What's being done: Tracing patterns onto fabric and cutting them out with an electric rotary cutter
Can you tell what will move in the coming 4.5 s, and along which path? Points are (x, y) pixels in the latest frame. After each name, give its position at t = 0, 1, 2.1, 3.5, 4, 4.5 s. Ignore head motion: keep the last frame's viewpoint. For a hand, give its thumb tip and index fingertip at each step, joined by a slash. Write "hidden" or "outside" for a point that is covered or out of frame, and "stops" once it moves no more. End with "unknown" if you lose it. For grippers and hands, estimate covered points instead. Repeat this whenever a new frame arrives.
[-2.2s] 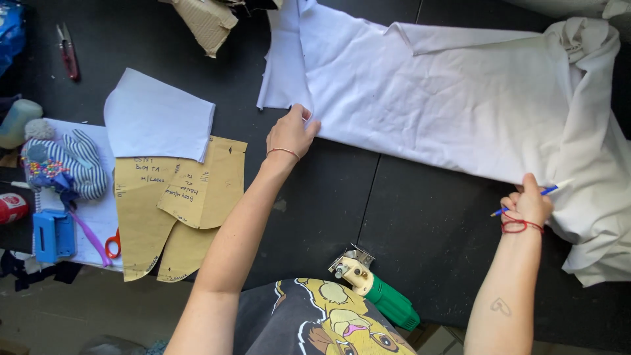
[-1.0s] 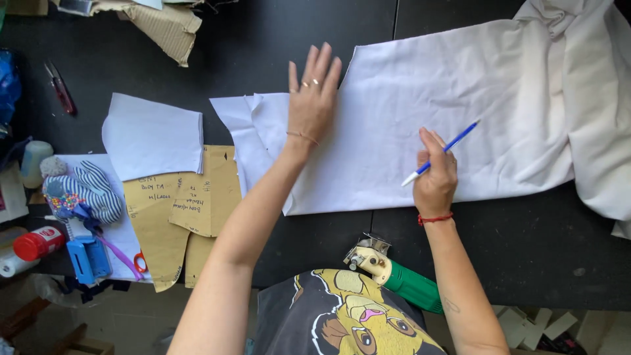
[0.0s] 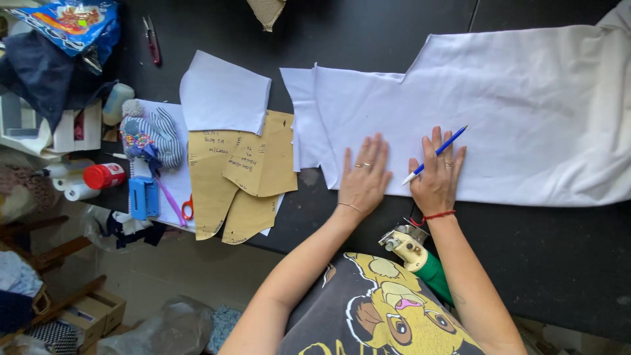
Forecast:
blue and white pen: (436, 155) (547, 239) (556, 224) stops
large brown paper bodysuit pattern: (211, 182) (211, 182) (332, 169) (423, 164) (434, 170) (423, 145)
left hand: (392, 171)/(388, 144) (290, 202)/(295, 192) (366, 203)/(362, 195) (355, 177)/(342, 139) (363, 182)/(339, 144) (352, 152)/(338, 130)
right hand: (411, 157)/(423, 138) (528, 252)/(549, 228) (399, 199)/(413, 188) (513, 193)/(513, 199) (572, 224)/(573, 226) (523, 129)/(529, 129)

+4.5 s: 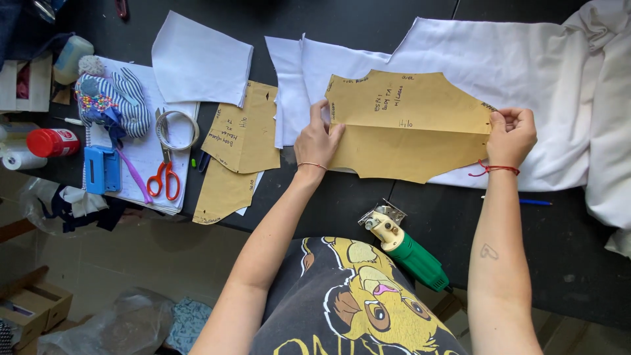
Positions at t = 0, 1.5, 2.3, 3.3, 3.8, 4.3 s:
blue and white pen: (527, 201) (527, 201) (527, 201) (510, 205) (465, 153) (320, 123)
left hand: (339, 127)/(326, 104) (419, 154)/(414, 114) (412, 148)/(407, 111) (395, 154)/(394, 120) (393, 151)/(393, 118) (389, 147)/(377, 133)
right hand: (496, 115)/(502, 115) (500, 114)/(505, 115) (463, 123)/(486, 101) (518, 208)/(523, 203) (447, 143)/(464, 142) (315, 145)/(315, 143)

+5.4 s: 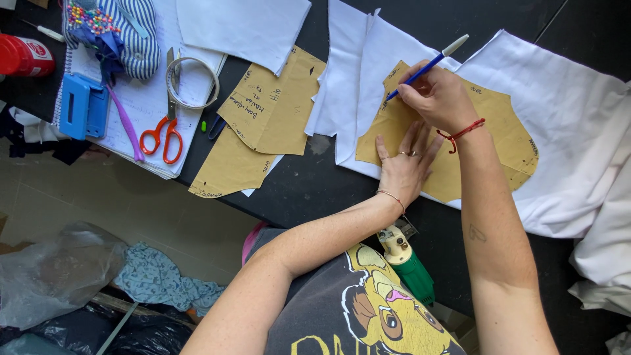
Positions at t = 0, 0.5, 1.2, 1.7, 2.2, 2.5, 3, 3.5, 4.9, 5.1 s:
blue and white pen: (427, 68) (410, 80) (429, 42) (468, 36) (473, 83) (505, 85) (540, 112) (559, 138) (489, 237) (484, 251)
left hand: (430, 169)/(441, 135) (429, 170)/(440, 136) (429, 171)/(444, 135) (431, 169)/(446, 135) (433, 171)/(442, 142) (434, 172)/(450, 139) (433, 173)/(451, 139) (477, 158)/(486, 150) (464, 197)/(514, 180) (466, 177)/(512, 183)
right hand: (402, 87)/(401, 89) (390, 100)/(387, 104) (403, 63)/(403, 61) (432, 45)/(436, 43) (450, 78)/(447, 72) (479, 78)/(476, 75) (518, 100)/(515, 97) (543, 123)/(541, 119) (488, 221)/(499, 217) (469, 231)/(474, 231)

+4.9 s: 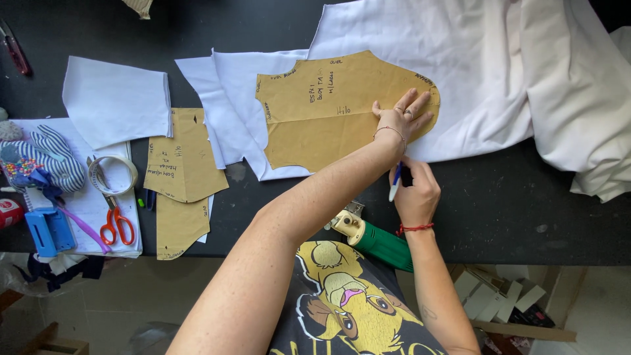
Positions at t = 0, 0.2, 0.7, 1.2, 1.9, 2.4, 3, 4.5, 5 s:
large white fabric: (449, 79) (449, 79) (449, 79) (449, 79) (449, 79) (449, 79) (449, 79) (382, 103) (358, 46)
blue and white pen: (395, 180) (390, 195) (355, 162) (383, 154) (309, 155) (341, 157) (380, 154) (454, 193) (454, 193)
large brown paper bodysuit pattern: (343, 111) (343, 111) (343, 111) (343, 111) (343, 111) (343, 111) (366, 124) (132, 111) (132, 111)
green electric rotary cutter: (373, 240) (373, 240) (373, 240) (373, 240) (373, 240) (373, 240) (373, 240) (379, 236) (366, 220)
left hand: (394, 153)/(427, 115) (386, 134)/(429, 118) (292, 159)/(296, 163) (304, 169)/(296, 167) (265, 158)/(270, 161) (266, 157)/(271, 158) (299, 181)/(295, 169) (354, 177)/(365, 166) (349, 165)/(361, 159)
right hand: (397, 166)/(399, 158) (376, 184)/(378, 182) (329, 174)/(324, 168) (354, 168)/(350, 163) (281, 171)/(277, 166) (312, 169)/(307, 165) (353, 161)/(350, 170) (353, 231)/(376, 222) (349, 202)/(373, 206)

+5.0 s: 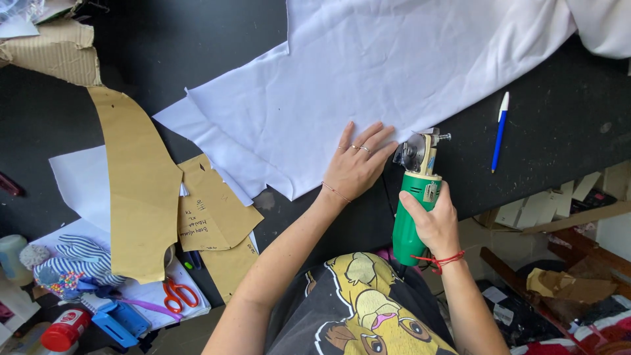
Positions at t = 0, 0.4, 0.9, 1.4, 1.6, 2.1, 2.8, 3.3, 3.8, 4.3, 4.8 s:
green electric rotary cutter: (418, 197) (416, 195) (424, 166) (451, 136) (464, 128) (491, 102) (510, 54) (511, 29) (502, 12) (477, 2) (457, 3)
left hand: (384, 153)/(396, 143) (381, 152)/(393, 145) (380, 151)/(390, 144) (381, 149)/(390, 143) (381, 148)/(389, 141) (384, 149)/(387, 145) (302, 173)/(303, 162) (300, 175)/(299, 160) (298, 177)/(297, 162) stops
right hand: (400, 194)/(424, 184) (398, 188)/(422, 181) (399, 150)/(426, 153) (425, 127)/(442, 128) (443, 120)/(456, 119) (471, 99)/(483, 93) (494, 67)/(504, 38) (498, 53)/(505, 23) (499, 43)/(498, 13) (476, 33)/(463, 1) (454, 35)/(445, 4)

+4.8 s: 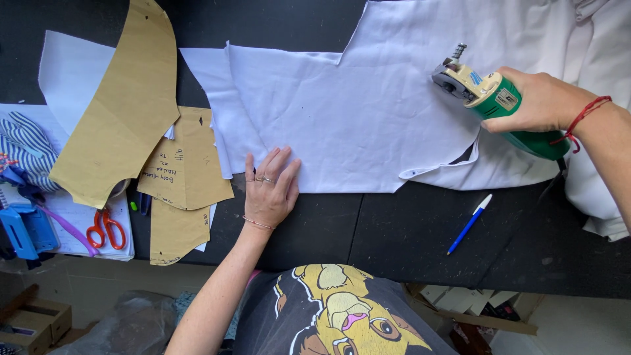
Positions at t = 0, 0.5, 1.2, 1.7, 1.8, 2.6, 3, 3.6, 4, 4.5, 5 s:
green electric rotary cutter: (499, 103) (470, 92) (436, 63) (445, 72) (452, 132) (439, 205) (419, 199) (372, 202) (366, 211) (361, 226) (350, 207)
left hand: (293, 174)/(299, 161) (292, 176)/(298, 161) (289, 177)/(295, 164) (282, 182)/(288, 170) (284, 183)/(289, 171) (260, 220)/(266, 211) (258, 221)/(265, 213) (255, 221)/(262, 216) (258, 222)/(262, 210) stops
right hand: (487, 128)/(490, 99) (452, 113)/(469, 88) (414, 77)/(432, 56) (420, 95)/(451, 62) (435, 158)/(458, 126) (449, 232)/(445, 197) (431, 228)/(428, 194) (383, 229)/(380, 195) (366, 242)/(376, 202) (345, 246)/(367, 215) (343, 230)/(354, 192)

